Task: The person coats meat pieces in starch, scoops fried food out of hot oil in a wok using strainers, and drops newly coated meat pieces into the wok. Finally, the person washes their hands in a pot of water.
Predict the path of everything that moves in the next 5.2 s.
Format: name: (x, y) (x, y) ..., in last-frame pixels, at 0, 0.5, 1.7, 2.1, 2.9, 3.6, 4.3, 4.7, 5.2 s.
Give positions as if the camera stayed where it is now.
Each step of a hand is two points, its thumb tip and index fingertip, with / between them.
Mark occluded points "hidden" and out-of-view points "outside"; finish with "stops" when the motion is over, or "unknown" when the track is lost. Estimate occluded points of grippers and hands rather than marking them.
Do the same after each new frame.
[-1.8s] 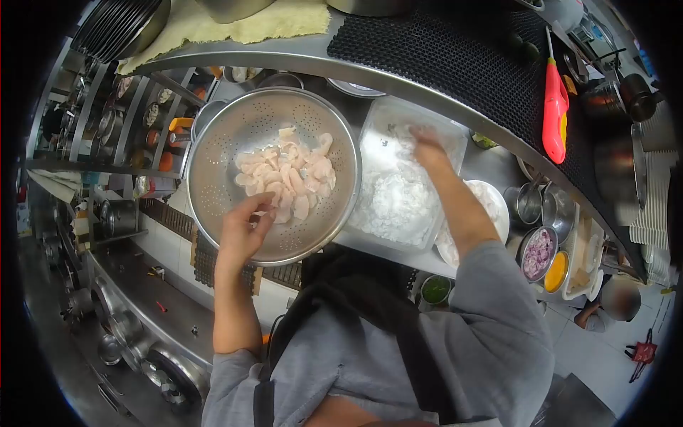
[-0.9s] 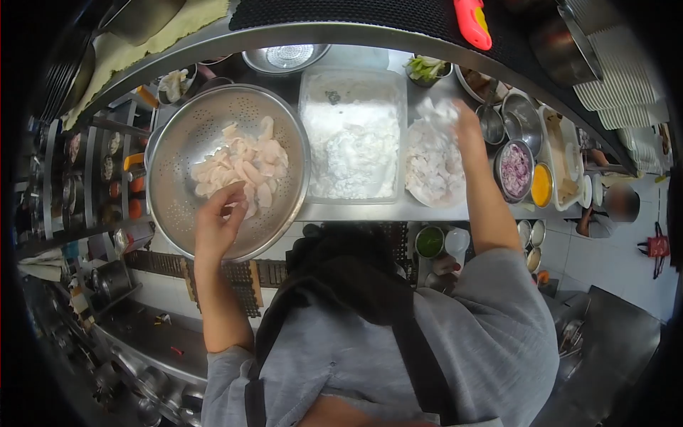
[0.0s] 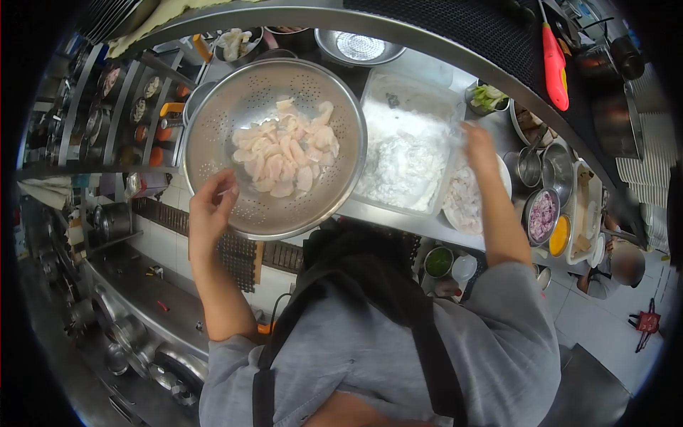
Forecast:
left hand: (235, 189)/(232, 172) (249, 181)/(247, 163) (239, 203)/(236, 183) (241, 198)/(239, 178) (191, 280)/(186, 272) (249, 282)/(245, 276) (255, 290)/(254, 286) (276, 328)/(273, 322) (360, 351)/(361, 350)
right hand: (465, 147)/(459, 127) (468, 135)/(464, 124) (446, 122)/(443, 118) (498, 179)/(496, 163) (407, 136)/(396, 125) (416, 97)/(407, 92) (426, 119)/(424, 105) (302, 150)/(292, 136) (229, 310)/(222, 309)

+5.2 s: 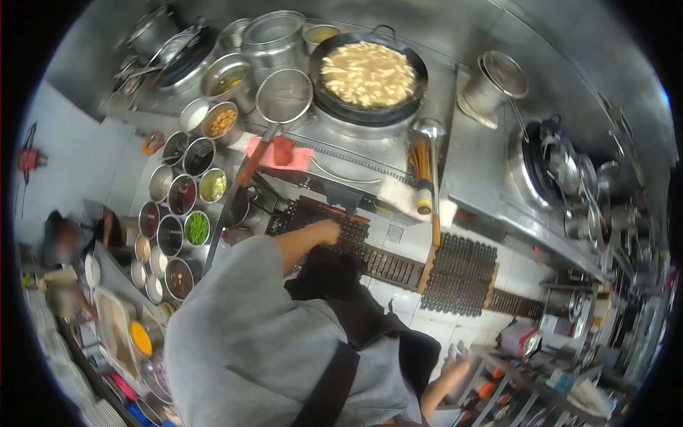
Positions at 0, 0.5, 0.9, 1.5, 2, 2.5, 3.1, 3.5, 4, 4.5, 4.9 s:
left hand: (331, 242)/(329, 239) (257, 200)/(262, 193) (215, 73)/(219, 66) (264, 36)/(266, 35) (261, 34)/(263, 34) (260, 34)/(264, 38) (270, 32)/(273, 36) (251, 22)/(248, 15) (230, 46)/(232, 46) (223, 24)/(232, 23) (225, 48)/(230, 45)
right hand: (451, 349)/(459, 345) (415, 259)/(424, 252) (315, 140)/(322, 133) (263, 60)/(265, 56) (268, 51)/(269, 55) (270, 47)/(270, 50) (262, 51)/(262, 50) (255, 23)/(253, 24) (269, 33)/(271, 32) (224, 26)/(229, 25) (262, 33)/(261, 32)

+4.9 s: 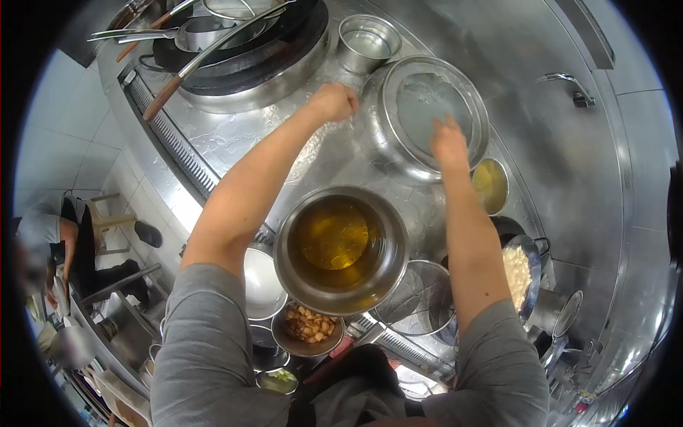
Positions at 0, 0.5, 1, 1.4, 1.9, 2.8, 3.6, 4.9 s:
wire strainer with wooden handle: (416, 298) (416, 298) (416, 298) (416, 298) (416, 298) (416, 298) (411, 300) (399, 306)
mesh skimmer with metal handle: (568, 314) (568, 314) (568, 314) (568, 314) (568, 314) (568, 314) (568, 313) (528, 321)
left hand: (345, 107)/(356, 103) (454, 163)/(441, 159) (456, 281)/(453, 269) (409, 415)/(410, 403) (384, 375)/(376, 363) (392, 394)/(385, 388) (355, 405)/(343, 396) (366, 417)/(360, 412)
right hand: (433, 131)/(428, 121) (475, 139)/(458, 140) (421, 297)/(418, 292) (417, 422)/(424, 417) outside (406, 423)/(411, 417) (537, 368)/(540, 367) (494, 398)/(492, 397)

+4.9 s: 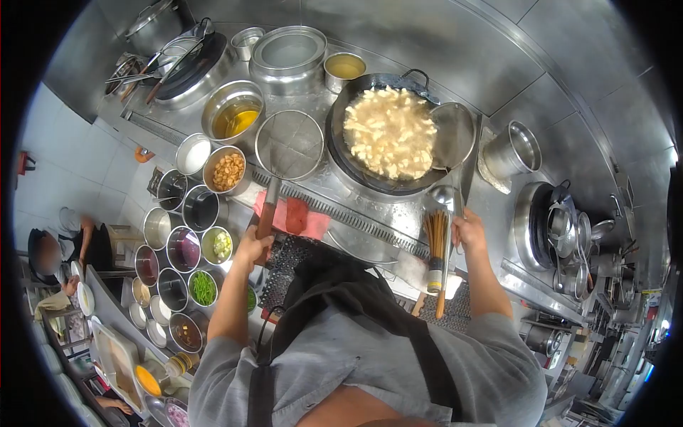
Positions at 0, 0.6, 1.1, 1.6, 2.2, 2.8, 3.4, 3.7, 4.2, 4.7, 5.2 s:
wire strainer with wooden handle: (289, 145) (289, 149) (276, 116) (360, 103) (392, 127) (361, 88) (366, 107) (394, 122) (395, 123) (389, 77) (375, 79)
mesh skimmer with metal handle: (449, 136) (444, 135) (412, 130) (430, 111) (445, 90) (408, 121) (452, 105) (439, 91) (463, 103) (410, 130) (417, 129)
left hand: (273, 237)/(267, 233) (283, 240)/(276, 237) (280, 230)/(271, 225) (339, 193)/(332, 186) (367, 197)/(366, 196) (343, 178)/(338, 175) (349, 183)/(345, 183) (377, 179)/(374, 180) (369, 186)/(367, 183) (367, 139)/(365, 141) (356, 143)/(354, 144)
right hand: (457, 218)/(455, 217) (460, 211)/(459, 208) (426, 209)/(422, 200) (451, 223)/(447, 209) (465, 212)/(470, 196) (422, 191)/(421, 192) (476, 215)/(471, 204) (469, 209)/(472, 195) (483, 206)/(486, 192) (427, 200)/(424, 200) (441, 214)/(436, 208)

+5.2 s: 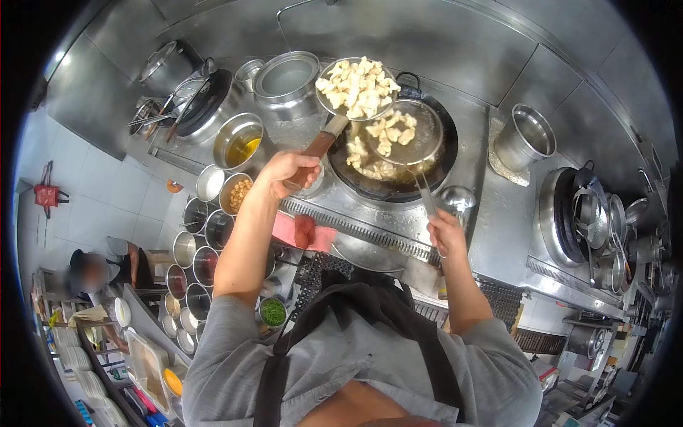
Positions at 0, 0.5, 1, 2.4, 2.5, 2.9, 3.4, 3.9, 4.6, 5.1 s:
wire strainer with wooden handle: (355, 91) (370, 126) (376, 134) (353, 93) (352, 96) (326, 107) (324, 113) (387, 129) (386, 134) (377, 117)
mesh skimmer with metal handle: (409, 132) (425, 99) (405, 97) (409, 120) (413, 120) (416, 138) (426, 131) (430, 94) (430, 80) (445, 107)
left hand: (317, 159)/(318, 159) (335, 190)/(335, 189) (338, 202)/(339, 199) (311, 170)/(314, 169) (310, 174)/(313, 172) (282, 191)/(287, 188) (291, 194)/(290, 194) (350, 187)/(348, 188) (345, 200)/(347, 200) (331, 189)/(334, 187)
right hand: (431, 217)/(427, 211) (467, 219)/(464, 206) (465, 217)/(466, 200) (420, 190)/(419, 189) (428, 192)/(426, 190) (455, 217)/(452, 215) (453, 222)/(450, 215) (466, 216)/(472, 199) (477, 206)/(480, 190) (472, 196)/(473, 187)

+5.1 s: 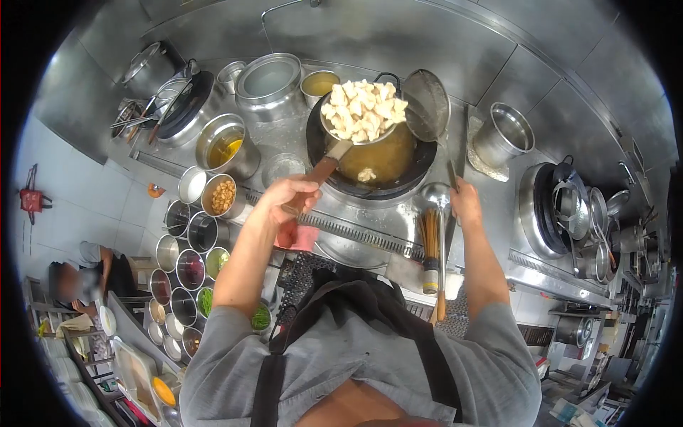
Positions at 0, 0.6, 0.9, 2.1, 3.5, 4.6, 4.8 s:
wire strainer with wooden handle: (361, 113) (364, 79) (355, 97) (371, 124) (342, 113) (338, 129) (324, 130)
mesh skimmer with metal handle: (426, 105) (369, 124) (411, 132) (445, 75) (446, 110) (428, 108) (405, 134)
left hand: (316, 184)/(319, 182) (315, 144)/(318, 142) (314, 161)/(316, 160) (333, 182)/(334, 181) (304, 187)/(304, 186) (299, 219)/(299, 214) (286, 221)/(288, 216)
right hand: (454, 189)/(453, 181) (392, 196)/(389, 193) (436, 220)/(434, 214) (472, 198)/(477, 181) (478, 220)/(476, 209) (464, 203)/(466, 190) (437, 214)/(436, 216)

